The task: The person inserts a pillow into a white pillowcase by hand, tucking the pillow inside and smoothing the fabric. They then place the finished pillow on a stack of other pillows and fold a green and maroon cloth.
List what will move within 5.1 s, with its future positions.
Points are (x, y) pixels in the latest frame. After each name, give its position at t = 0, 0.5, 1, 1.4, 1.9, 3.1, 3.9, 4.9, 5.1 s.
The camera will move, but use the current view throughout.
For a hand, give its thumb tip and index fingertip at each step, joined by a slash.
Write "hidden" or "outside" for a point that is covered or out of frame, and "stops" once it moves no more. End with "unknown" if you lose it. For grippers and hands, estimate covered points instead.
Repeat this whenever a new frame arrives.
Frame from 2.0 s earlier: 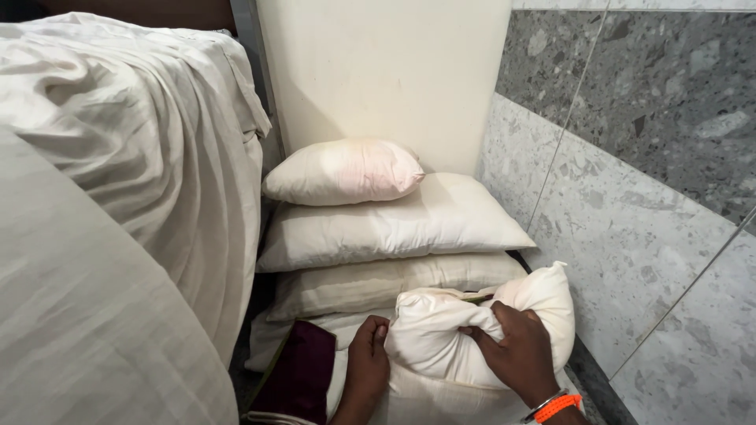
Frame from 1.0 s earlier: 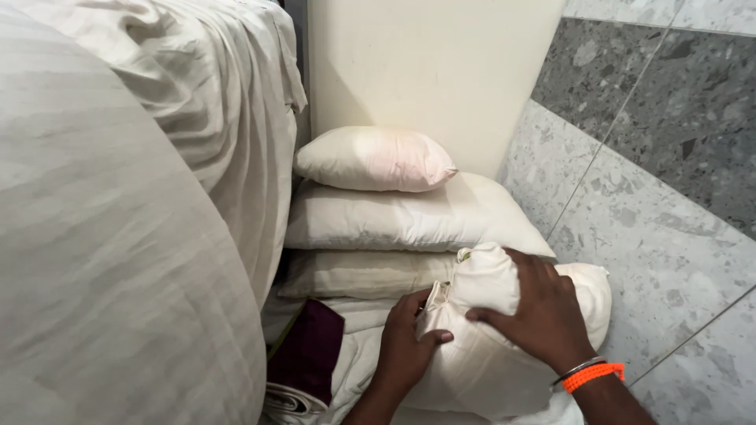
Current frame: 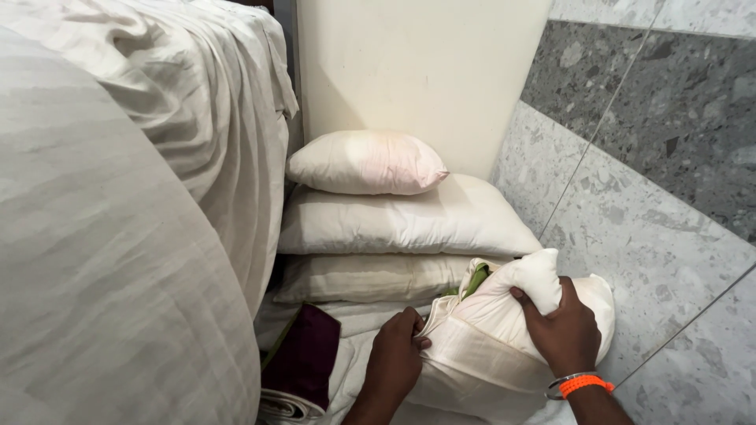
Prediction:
square white pillow: (510, 307) (494, 298) (485, 301) (474, 314) (486, 323) (460, 297) (458, 300) (516, 315) (477, 325)
cream, green and maroon pillowcase: (472, 375) (475, 368) (478, 383) (462, 389) (460, 391) (454, 380) (463, 389) (526, 409) (552, 399)
left hand: (415, 341)/(416, 330) (420, 336)/(411, 318) (462, 379)/(407, 319) (435, 378)/(386, 328) (422, 381)/(393, 328) (461, 376)/(461, 361) (454, 346)/(455, 335) (442, 319)/(430, 301) (428, 328)/(403, 300)
right hand: (513, 292)/(544, 289) (514, 310)/(537, 265) (479, 330)/(523, 279) (476, 336)/(489, 304) (497, 331)/(507, 309) (472, 320)/(484, 276) (458, 333)/(473, 271) (558, 319)/(593, 282) (509, 326)/(533, 290)

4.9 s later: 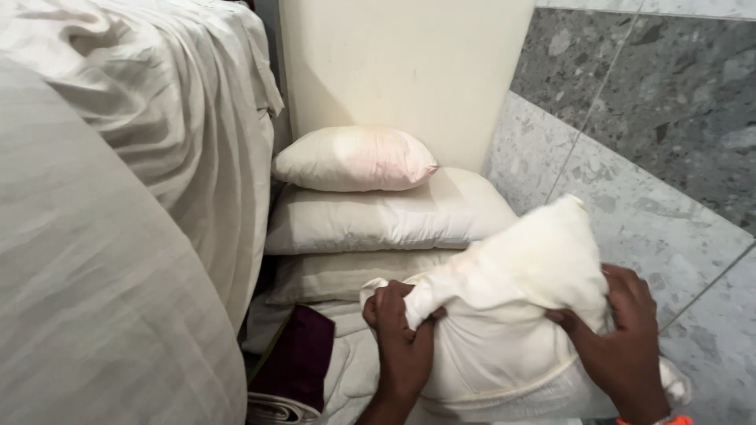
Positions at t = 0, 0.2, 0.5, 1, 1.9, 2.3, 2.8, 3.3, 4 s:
square white pillow: (508, 307) (469, 317) (444, 333) (435, 348) (434, 345) (434, 339) (395, 333) (400, 340) (417, 344)
cream, green and maroon pillowcase: (520, 401) (547, 389) (558, 358) (522, 355) (523, 348) (526, 349) (505, 343) (491, 342) (497, 343)
left hand: (433, 313)/(421, 296) (421, 323)/(395, 296) (447, 307)/(391, 242) (433, 285)/(416, 284) (417, 292)/(408, 286) (409, 284)/(401, 281) (452, 313)/(448, 287) (422, 299)/(413, 289) (419, 296)/(415, 291)
right hand: (550, 309)/(584, 270) (501, 318)/(525, 281) (472, 332)/(492, 283) (498, 308)/(498, 278) (510, 297)/(510, 288) (516, 299)/(515, 291) (493, 294)/(485, 274) (472, 289)/(474, 285) (501, 290)/(497, 283)

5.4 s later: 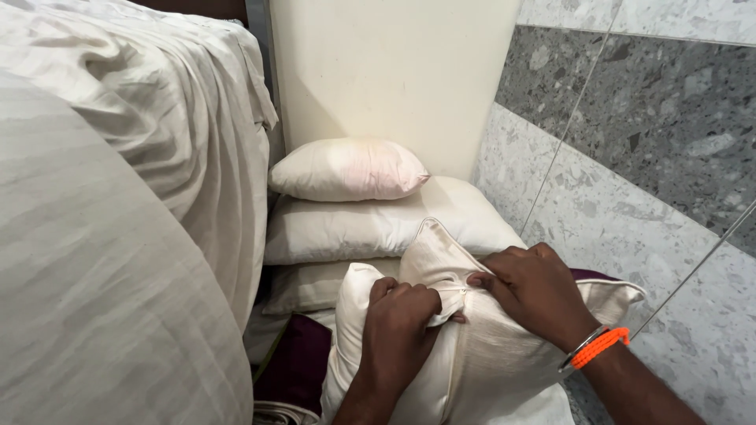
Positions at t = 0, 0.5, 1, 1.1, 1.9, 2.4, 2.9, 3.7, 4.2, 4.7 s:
square white pillow: (396, 342) (394, 353) (395, 351) (396, 352) (400, 361) (396, 366) (394, 355) (383, 350) (374, 349) (379, 344)
cream, green and maroon pillowcase: (508, 342) (500, 353) (501, 351) (501, 346) (487, 344) (482, 338) (497, 332) (505, 350) stops
left hand: (449, 318)/(435, 315) (434, 327)/(418, 322) (437, 321)/(426, 309) (440, 315)/(428, 311) (410, 304)/(394, 300) (453, 346)/(409, 299) (438, 323)/(428, 305) (449, 345)/(442, 321) (443, 340)/(439, 324) (431, 339)/(436, 317)
right hand: (473, 282)/(481, 278) (484, 301)/(478, 290) (519, 296)/(513, 290) (525, 289)/(520, 283) (532, 291)/(533, 282) (524, 300)/(522, 300) (563, 271)/(560, 273) (457, 283)/(474, 257) (465, 274)/(478, 284) (478, 272)/(492, 287)

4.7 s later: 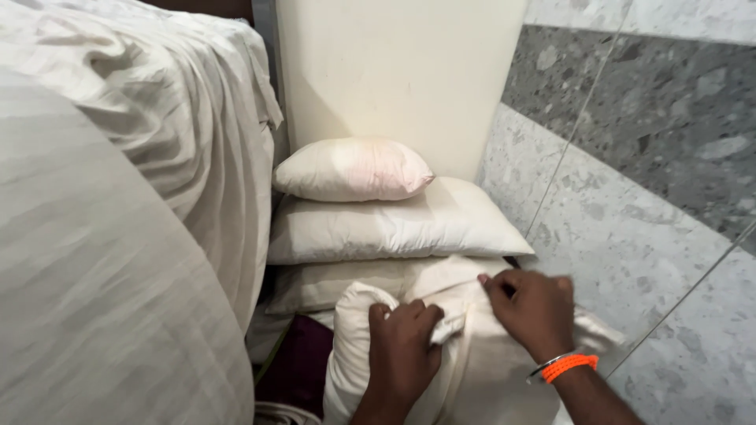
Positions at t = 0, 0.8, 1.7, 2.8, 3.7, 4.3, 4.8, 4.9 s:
square white pillow: (384, 348) (385, 359) (406, 370) (413, 373) (410, 360) (407, 357) (409, 346) (418, 341)
cream, green and maroon pillowcase: (508, 354) (495, 354) (490, 348) (497, 331) (486, 366) (493, 386) (494, 376) (499, 371)
left hand: (436, 344)/(440, 321) (441, 320)/(424, 321) (419, 310)/(404, 315) (406, 336)/(413, 309) (396, 360)/(362, 347) (354, 328)/(350, 332) (392, 350)/(351, 323) (436, 405)/(395, 310)
right hand: (484, 276)/(497, 291) (514, 312)/(546, 279) (531, 320)/(556, 302) (520, 353)/(535, 372) (504, 385)/(510, 383) (529, 382)/(537, 387) (515, 397)/(504, 395) (523, 386)/(517, 391)

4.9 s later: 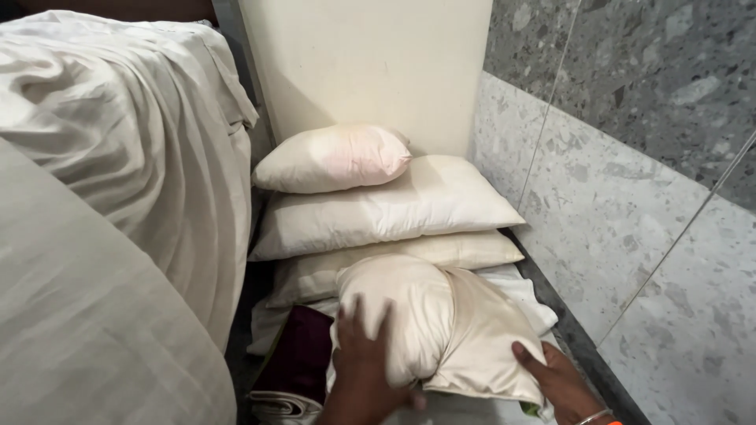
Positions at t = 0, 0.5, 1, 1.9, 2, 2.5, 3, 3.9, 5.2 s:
square white pillow: (399, 316) (394, 302) (393, 298) (383, 300) (386, 299) (386, 300) (382, 306) (380, 316) (368, 319)
cream, green and maroon pillowcase: (490, 336) (474, 321) (469, 318) (461, 318) (461, 318) (466, 318) (478, 319) (470, 322) (465, 322)
left hand: (422, 376)/(374, 288) (387, 339)/(391, 290) (389, 330)/(381, 286) (366, 323)/(369, 291) (369, 325)/(371, 292) (360, 324)/(367, 290) (427, 370)/(425, 296) (372, 317)/(388, 299) (398, 333)/(410, 305)
right hand: (514, 348)/(510, 354) (491, 360)/(502, 308) (509, 346)/(492, 322) (450, 370)/(442, 332) (471, 357)/(449, 334) (495, 341)/(472, 323) (488, 344)/(472, 326) (506, 342)/(479, 322) (505, 355)/(489, 307)

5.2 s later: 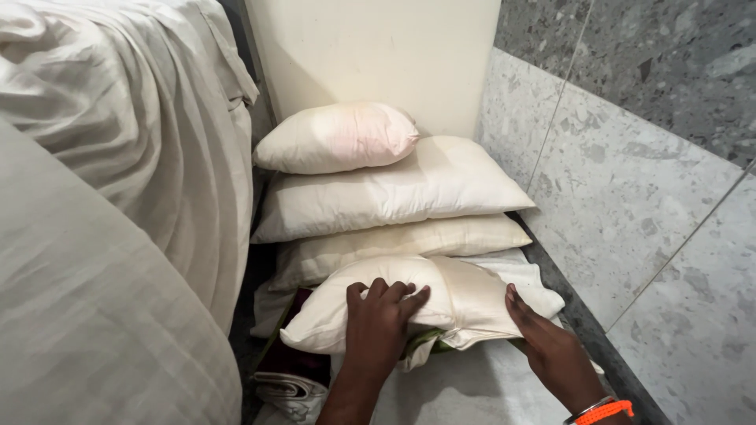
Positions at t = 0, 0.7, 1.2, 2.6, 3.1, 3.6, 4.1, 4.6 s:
square white pillow: (384, 301) (390, 300) (396, 302) (446, 351) stops
cream, green and maroon pillowcase: (482, 307) (521, 325) (508, 350) (473, 265) stops
left hand: (415, 316)/(428, 289) (365, 305)/(392, 278) (379, 309)/(405, 275) (395, 329)/(348, 342) (443, 327)/(426, 298) (402, 318)/(368, 303) (417, 300)/(410, 277) (384, 309)/(357, 303)
right hand: (523, 340)/(508, 292) (579, 333)/(565, 296) (513, 371)/(535, 299) (508, 325)/(526, 328) (441, 337)/(436, 305) (485, 315)/(503, 299) (445, 303)/(443, 271) (495, 303)/(502, 292)

